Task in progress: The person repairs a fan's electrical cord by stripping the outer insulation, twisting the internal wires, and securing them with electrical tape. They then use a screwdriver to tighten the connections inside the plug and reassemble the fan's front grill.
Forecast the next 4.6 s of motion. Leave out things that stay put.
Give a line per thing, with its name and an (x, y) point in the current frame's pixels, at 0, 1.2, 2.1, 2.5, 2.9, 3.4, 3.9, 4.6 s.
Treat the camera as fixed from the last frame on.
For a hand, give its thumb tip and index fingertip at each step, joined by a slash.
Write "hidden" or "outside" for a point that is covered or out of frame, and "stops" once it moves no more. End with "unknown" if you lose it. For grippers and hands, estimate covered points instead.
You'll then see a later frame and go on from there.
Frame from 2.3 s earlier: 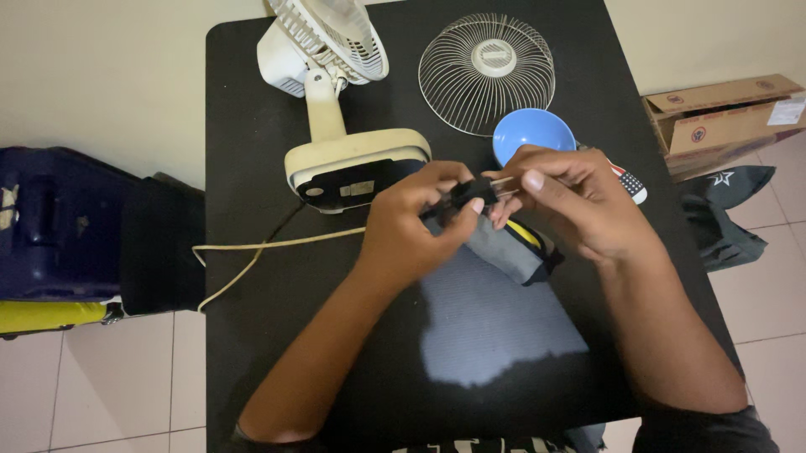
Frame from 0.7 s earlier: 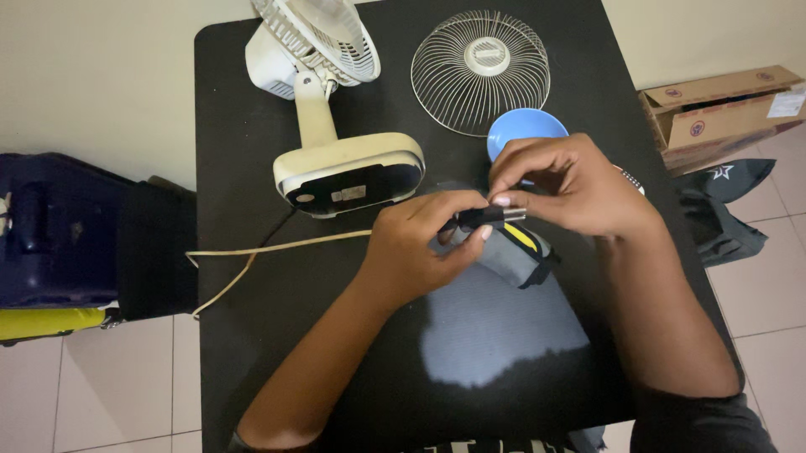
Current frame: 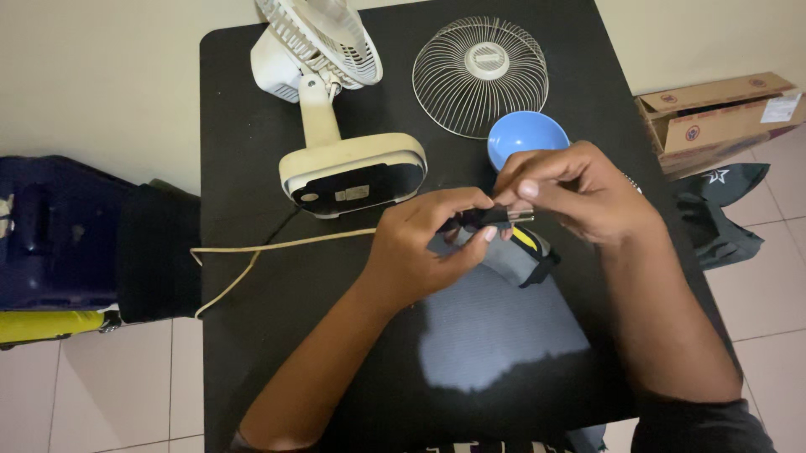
black two-pin plug: (486, 218) (460, 191) (461, 185) (458, 182) (453, 180) (445, 181) stops
cream power cord: (275, 245) (269, 254) (276, 260) (277, 262) (279, 260) (280, 266) (276, 270) (272, 270)
small black screwdriver: hidden hidden (569, 191) (568, 176) (590, 170) (543, 187) (501, 208) (491, 212)
left hand: (491, 236)/(481, 199) (461, 197)/(450, 173) (464, 197)/(457, 179) (460, 197)/(452, 177) (455, 194)/(448, 176) (448, 189)/(438, 170) stops
right hand: (521, 193)/(503, 197) (483, 196)/(475, 183) (585, 125)/(579, 121) (558, 193)/(581, 180) (584, 177)/(601, 178) (543, 201)/(554, 183) (503, 220)/(513, 197) (491, 225)/(506, 202)

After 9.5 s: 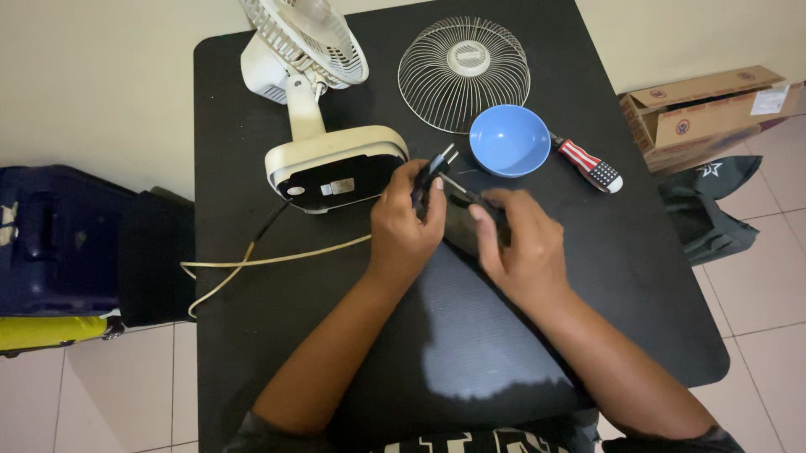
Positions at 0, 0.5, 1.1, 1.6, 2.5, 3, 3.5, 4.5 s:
black two-pin plug: (433, 169) (432, 169) (436, 170) (441, 177) (442, 181) (446, 181) (439, 177) (414, 163)
small black screwdriver: (481, 204) (467, 200) (491, 192) (541, 155) (521, 160) stops
American-flag screwdriver: (586, 164) (586, 164) (586, 164) (586, 164) (586, 164) (580, 146) (624, 133) (500, 219)
left hand: (437, 183)/(424, 167) (433, 181)/(428, 166) (438, 182)/(429, 164) (440, 188)/(434, 170) (446, 190)/(439, 173) (447, 189)/(440, 174) (440, 188)/(435, 173) (420, 176)/(405, 160)
right hand: (477, 210)/(488, 200) (466, 209)/(475, 196) (502, 195)/(504, 193) (544, 165)/(559, 149) (555, 149)/(562, 148) (564, 167)/(578, 145) (610, 141)/(618, 138) (507, 220)/(506, 197)

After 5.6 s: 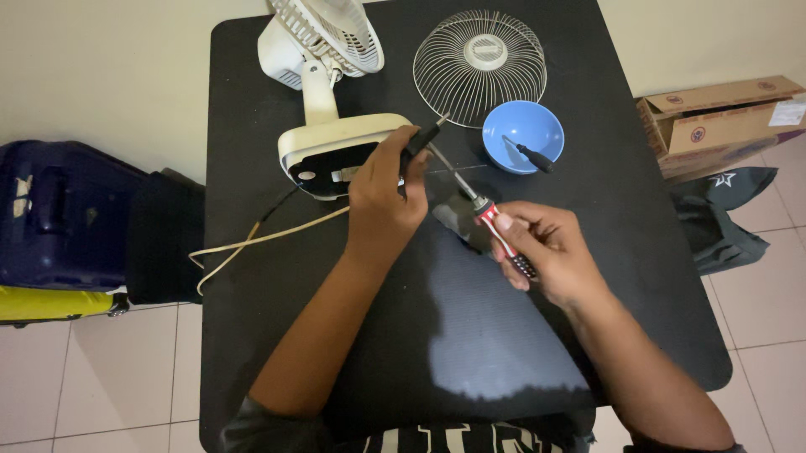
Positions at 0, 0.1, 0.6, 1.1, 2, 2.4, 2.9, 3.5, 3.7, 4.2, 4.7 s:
black two-pin plug: (424, 137) (425, 140) (415, 139) (418, 136) (418, 133) (420, 129) (418, 127) (412, 130) (412, 129) (416, 131) (455, 161)
cream power cord: (268, 237) (268, 238) (266, 238) (265, 237) (264, 235) (264, 235) (261, 227) (250, 221) (251, 219) (258, 224) (277, 228)
American-flag screwdriver: (497, 226) (498, 227) (498, 211) (491, 223) (483, 233) (485, 220) (474, 226) (465, 238) (464, 238) (488, 236) (605, 151)
left hand: (423, 152)/(413, 130) (423, 158)/(413, 133) (414, 154)/(402, 134) (415, 158)/(405, 131) (417, 147)/(408, 125) (415, 142)/(406, 117) (402, 138)/(404, 114) (400, 138)/(399, 114) (400, 137)/(399, 112) (413, 143)/(401, 124) (456, 172)/(449, 151)
right hand: (499, 219)/(479, 221) (497, 221)/(481, 228) (492, 217)/(498, 201) (483, 233)/(482, 217) (491, 215)/(466, 234) (476, 223)/(477, 206) (471, 228)/(462, 220) (484, 219)/(454, 241) (485, 221)/(452, 241) (505, 222)/(476, 237) (603, 157)/(607, 144)

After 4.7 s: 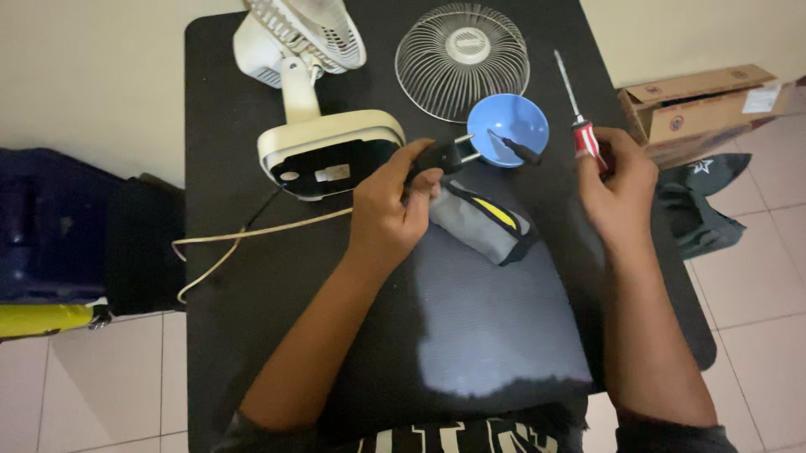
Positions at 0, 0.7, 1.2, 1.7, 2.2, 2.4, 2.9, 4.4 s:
black two-pin plug: (440, 156) (472, 182) (488, 195) (488, 194) (661, 123) (732, 124) (534, 193) (468, 202)
cream power cord: (261, 232) (274, 230) (276, 227) (274, 227) (294, 215) (307, 198) (309, 189) (428, 191)
American-flag screwdriver: (587, 141) (553, 164) (540, 180) stops
left hand: (441, 168)/(433, 146) (477, 201)/(469, 171) (485, 213)/(482, 171) (488, 216)/(477, 175) (457, 188)/(451, 181) (449, 186)/(445, 182) (470, 215)/(476, 198) (424, 217)/(418, 203)
right hand: (586, 148)/(589, 135) (549, 166)/(563, 163) (522, 198)/(510, 172) (494, 204)/(494, 176) (683, 124)/(669, 133) (758, 126)/(715, 130) (509, 209)/(511, 178) (463, 211)/(448, 197)

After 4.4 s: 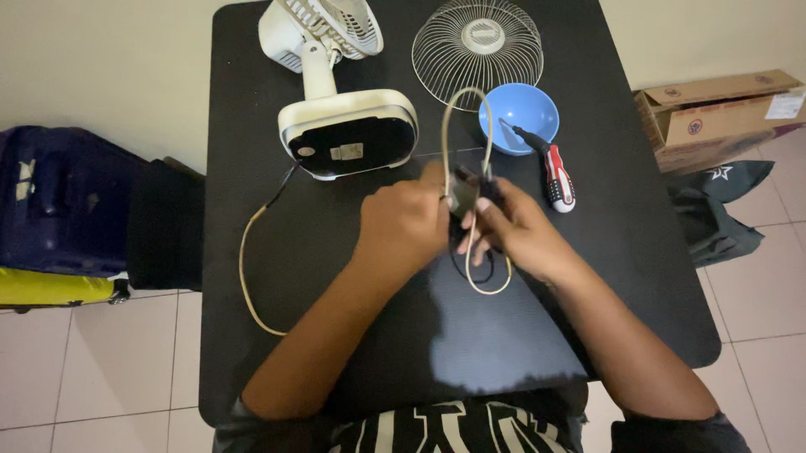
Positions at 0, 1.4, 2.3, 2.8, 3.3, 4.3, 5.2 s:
white desk fan: (319, 76) (308, 65) (316, 43) (307, 17) (295, 38) (286, 32) (277, 27)
black two-pin plug: (485, 191) (447, 199) stops
cream power cord: (447, 176) (312, 255) stops
left hand: (441, 203)/(435, 189) (358, 144)/(345, 78) (347, 145)/(332, 97) (296, 140)/(298, 102) (287, 150)/(270, 100) (295, 133)/(283, 108) (304, 144)/(294, 107)
right hand: (480, 200)/(466, 187) (362, 68)/(361, 83) (331, 83)/(342, 81) (310, 58)/(319, 31) (294, 65)/(302, 34) (285, 63)/(289, 52) (280, 44)/(284, 29)

